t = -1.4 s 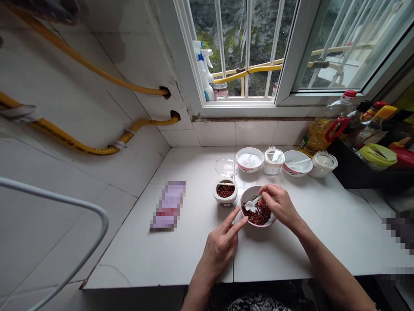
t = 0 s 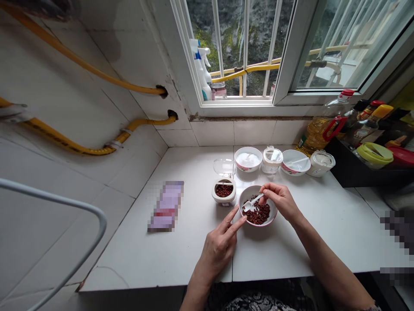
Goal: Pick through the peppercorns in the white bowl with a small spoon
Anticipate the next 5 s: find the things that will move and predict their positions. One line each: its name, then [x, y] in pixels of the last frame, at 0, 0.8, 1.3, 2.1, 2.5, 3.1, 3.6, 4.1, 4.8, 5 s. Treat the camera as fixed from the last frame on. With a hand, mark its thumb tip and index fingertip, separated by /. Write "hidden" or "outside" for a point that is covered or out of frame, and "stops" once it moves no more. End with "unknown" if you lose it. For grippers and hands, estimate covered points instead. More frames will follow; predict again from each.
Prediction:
small white plastic spoon: [254, 200] [232, 190] [269, 202] [260, 204] [259, 200] [258, 202] [257, 195] [233, 184] [253, 200] [252, 202]
right hand: [261, 190]/[260, 194] [242, 192]/[234, 195] [274, 197]/[270, 202] [268, 194]/[264, 200] [266, 190]/[264, 195] [267, 192]/[264, 197] [267, 186]/[266, 189] [248, 186]/[238, 189] [261, 191]/[257, 195] [260, 193]/[257, 196]

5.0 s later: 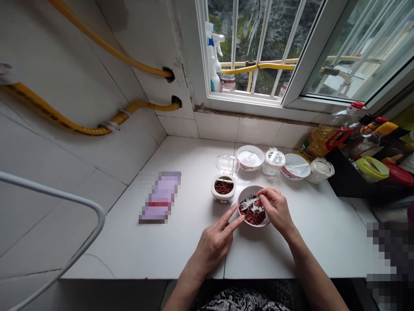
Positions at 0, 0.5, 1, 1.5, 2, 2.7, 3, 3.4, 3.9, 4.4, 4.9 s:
small white plastic spoon: [251, 202] [253, 200] [238, 184] [257, 192] [252, 198] [250, 202] [253, 199] [253, 194] [238, 187] [250, 201] [253, 199]
right hand: [260, 194]/[257, 197] [264, 192]/[261, 196] [252, 184]/[247, 184] [268, 187]/[262, 190] [261, 190]/[257, 193] [259, 192]/[254, 196] [263, 190]/[260, 192] [264, 184]/[262, 187] [254, 191]/[245, 192] [259, 194]/[253, 198] [264, 191]/[260, 193]

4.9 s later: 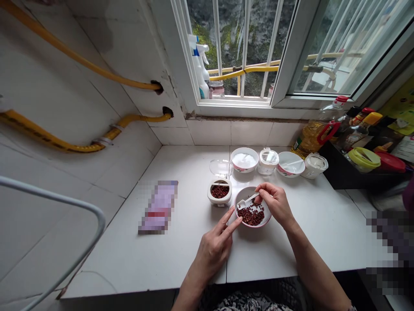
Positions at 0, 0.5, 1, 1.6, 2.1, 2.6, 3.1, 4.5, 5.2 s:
small white plastic spoon: [248, 200] [233, 186] [254, 192] [248, 199] [250, 197] [252, 195] [251, 196] [248, 204] [230, 189]
right hand: [259, 190]/[255, 193] [248, 186]/[243, 185] [263, 187]/[258, 190] [258, 190]/[254, 194] [261, 188]/[258, 191] [261, 188]/[256, 192] [261, 189]/[257, 192] [258, 194]/[254, 197] [246, 189]/[239, 190]

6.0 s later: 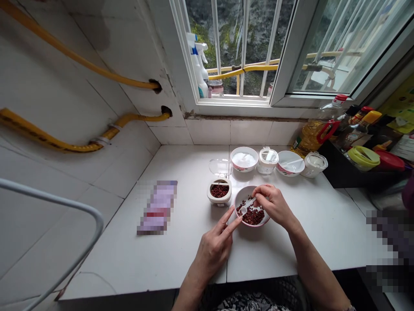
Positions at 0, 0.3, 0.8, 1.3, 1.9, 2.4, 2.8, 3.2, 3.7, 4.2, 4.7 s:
small white plastic spoon: [248, 206] [252, 200] [242, 187] [242, 187] [253, 203] [254, 198] [236, 185] [245, 189] [252, 209] [253, 203] [249, 209]
right hand: [257, 194]/[252, 201] [261, 190]/[258, 193] [254, 181]/[251, 183] [255, 186]/[247, 187] [260, 192]/[257, 198] [262, 189]/[260, 192] [250, 183]/[246, 184] [258, 186]/[252, 188] [258, 197]/[255, 204] [261, 192]/[259, 197] [256, 197]/[253, 204]

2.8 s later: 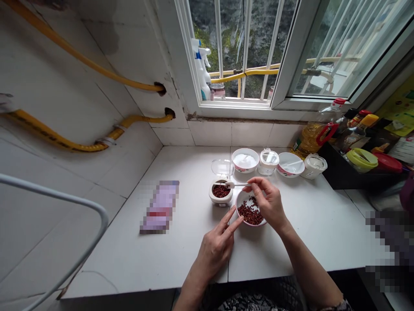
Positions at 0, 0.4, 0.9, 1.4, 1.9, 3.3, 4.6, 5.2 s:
small white plastic spoon: [238, 185] [246, 189] [253, 209] [254, 204] [250, 209] [255, 206] [250, 191] [258, 192]
right hand: [251, 184]/[247, 184] [259, 186]/[253, 188] [259, 197]/[256, 204] [262, 192]/[260, 198] [257, 197]/[254, 204] [261, 195]/[258, 200] [257, 182]/[257, 186] [264, 189]/[258, 193]

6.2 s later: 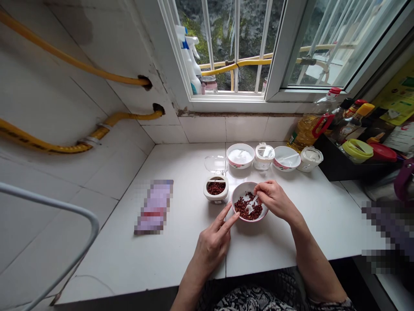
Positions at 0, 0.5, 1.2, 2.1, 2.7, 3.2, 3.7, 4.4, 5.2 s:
small white plastic spoon: [253, 203] [254, 201] [248, 194] [248, 206] [249, 200] [239, 182] [238, 181] [247, 197] [227, 179]
right hand: [260, 192]/[255, 199] [261, 190]/[258, 197] [256, 183]/[253, 187] [255, 194]/[251, 202] [257, 189]/[255, 193] [249, 176]/[247, 178] [250, 180]/[245, 183] [256, 187]/[253, 191] [239, 179]/[234, 181]

